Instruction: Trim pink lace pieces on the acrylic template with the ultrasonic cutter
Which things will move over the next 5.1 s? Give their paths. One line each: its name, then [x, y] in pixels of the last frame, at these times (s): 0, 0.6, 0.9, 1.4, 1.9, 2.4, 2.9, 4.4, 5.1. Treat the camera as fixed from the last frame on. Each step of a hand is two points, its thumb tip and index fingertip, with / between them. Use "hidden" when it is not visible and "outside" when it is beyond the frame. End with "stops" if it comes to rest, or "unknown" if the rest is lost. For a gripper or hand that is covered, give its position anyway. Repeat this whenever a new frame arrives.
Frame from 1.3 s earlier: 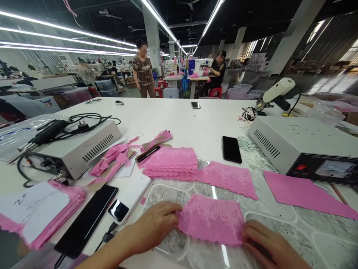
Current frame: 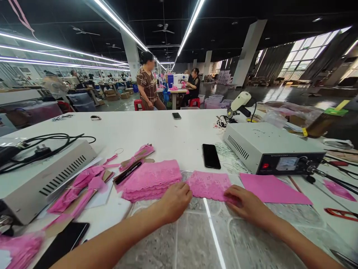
pink lace piece: [209, 185] [215, 184] [214, 183] [212, 185] [211, 185] [213, 185] [209, 237] hidden [288, 248]
pink lace piece: hidden hidden hidden hidden hidden hidden hidden [229, 232] [220, 219]
left hand: [184, 201]/[187, 202] [195, 192]/[191, 190] [197, 190]/[192, 188] [194, 193]/[190, 191] [192, 197]/[190, 195] [193, 191]/[190, 195] [175, 254]/outside [200, 235]/[203, 243] [205, 208]/[197, 214]
right hand: [226, 200]/[224, 199] [230, 194]/[228, 200] [211, 197]/[209, 190] [229, 196]/[224, 199] [227, 194]/[227, 200] [231, 191]/[235, 199] [237, 258]/outside unknown

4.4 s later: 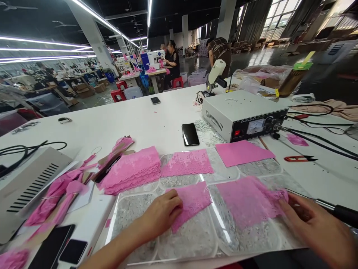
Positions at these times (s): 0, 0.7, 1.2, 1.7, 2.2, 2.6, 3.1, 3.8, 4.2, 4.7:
pink lace piece: hidden [249, 198] [249, 198] [244, 196] [243, 196] [238, 199] [245, 200] [240, 201] stops
pink lace piece: [191, 202] [175, 195] [172, 203] [186, 202] [200, 200] stops
plain pink fabric panel: [242, 153] [242, 153] [242, 153] [242, 153] [242, 153] [242, 153] [242, 153] [244, 153] [245, 150] [243, 183]
left hand: [178, 208]/[181, 214] [171, 187]/[167, 193] [149, 222]/[154, 223] unknown

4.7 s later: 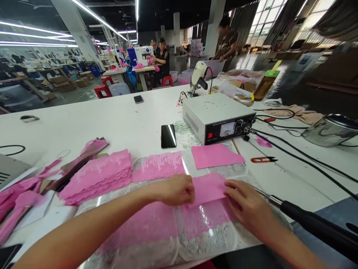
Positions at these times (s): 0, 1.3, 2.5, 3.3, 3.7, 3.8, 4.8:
plain pink fabric panel: [208, 188] [210, 205] [206, 213] stops
left hand: [189, 198]/[189, 205] [189, 218]/[194, 226] [232, 201]/[241, 211] [237, 198]/[242, 203] [240, 197]/[241, 203] [240, 197]/[240, 203] [236, 193]/[234, 198]
right hand: [229, 194]/[222, 192] [245, 194]/[242, 194] [243, 195]/[234, 183] [242, 198]/[232, 182] [242, 198]/[232, 181] [242, 198]/[232, 181] [246, 193]/[235, 182]

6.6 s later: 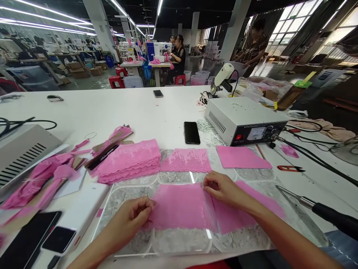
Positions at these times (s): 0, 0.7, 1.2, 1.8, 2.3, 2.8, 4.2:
plain pink fabric panel: [180, 207] [174, 206] [175, 204] [175, 206] [174, 205] [177, 215] [177, 215]
black ultrasonic cutter handpiece: [336, 219] [336, 219] [336, 219] [336, 219] [336, 219] [336, 219] outside
left hand: [158, 209]/[152, 218] [144, 209]/[138, 223] [145, 210]/[140, 222] [142, 213]/[140, 224] unknown
right hand: [207, 187]/[207, 191] [197, 182]/[197, 187] [213, 216]/[209, 219] [214, 218]/[211, 223] [225, 219]/[218, 224] [330, 230]/[324, 225] outside

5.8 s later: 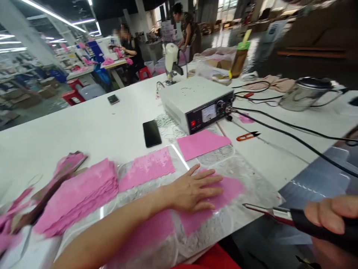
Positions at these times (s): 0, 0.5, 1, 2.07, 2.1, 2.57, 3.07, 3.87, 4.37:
black ultrasonic cutter handpiece: hidden [271, 239] [251, 237] [242, 249] [240, 251] [230, 261] [230, 256] [230, 250] [224, 251]
left hand: [213, 212]/[220, 194] [196, 221]/[205, 201] [196, 221]/[206, 201] [188, 220]/[196, 202] [184, 221]/[192, 205] [156, 267]/[169, 236] outside/[171, 238] outside/[172, 240] outside/[172, 238]

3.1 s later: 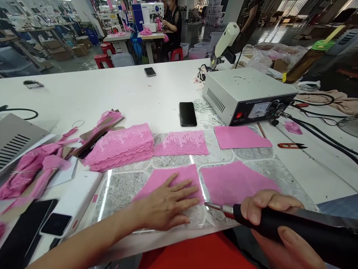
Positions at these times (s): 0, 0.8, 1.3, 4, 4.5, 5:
black ultrasonic cutter handpiece: [294, 228] [291, 224] [287, 222] hidden [132, 217] [137, 211]
left hand: [190, 224]/[200, 202] [192, 227]/[201, 204] [192, 227]/[201, 202] [119, 215]/[138, 215] [118, 217]/[139, 215] [116, 217]/[137, 214]

